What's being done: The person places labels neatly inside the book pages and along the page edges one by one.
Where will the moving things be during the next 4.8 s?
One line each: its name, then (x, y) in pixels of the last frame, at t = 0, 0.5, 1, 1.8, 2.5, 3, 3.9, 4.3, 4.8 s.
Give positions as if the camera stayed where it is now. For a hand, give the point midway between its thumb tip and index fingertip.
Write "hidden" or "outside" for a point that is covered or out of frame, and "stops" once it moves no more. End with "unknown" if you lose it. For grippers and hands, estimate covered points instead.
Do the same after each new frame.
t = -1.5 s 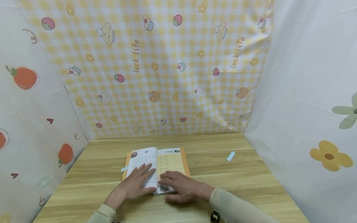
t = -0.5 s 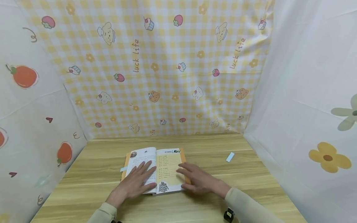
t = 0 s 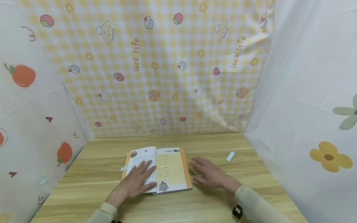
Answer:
right hand: (190, 172) (200, 168) (207, 165) (214, 161) (218, 159) (222, 157) (227, 154) stops

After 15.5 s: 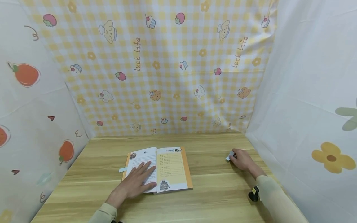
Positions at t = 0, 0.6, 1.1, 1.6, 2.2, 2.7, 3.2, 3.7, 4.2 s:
light blue sticky label: (230, 155) (231, 153) (231, 152) (232, 151) (232, 150) (232, 149) (229, 149) (223, 148) (218, 148)
right hand: (229, 158) (230, 154) (231, 153) (232, 151) (232, 150) (231, 151) (228, 152) (222, 151) (216, 149)

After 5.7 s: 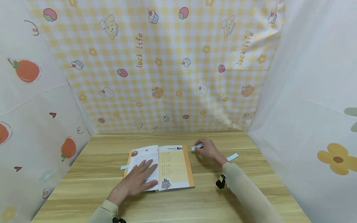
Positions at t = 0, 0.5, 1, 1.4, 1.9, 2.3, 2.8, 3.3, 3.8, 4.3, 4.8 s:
light blue sticky label: (197, 147) (192, 144) (189, 143) (189, 143) (188, 143) (188, 143) (188, 144) (188, 144) (185, 145) stops
right hand: (193, 148) (188, 146) (185, 145) (185, 144) (185, 144) (184, 144) (184, 145) stops

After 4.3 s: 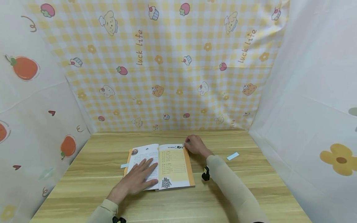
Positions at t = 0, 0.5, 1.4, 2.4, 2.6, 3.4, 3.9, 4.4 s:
right hand: (183, 144) (182, 145) (181, 149) (180, 149) (180, 149) (184, 152) (184, 159) (181, 176)

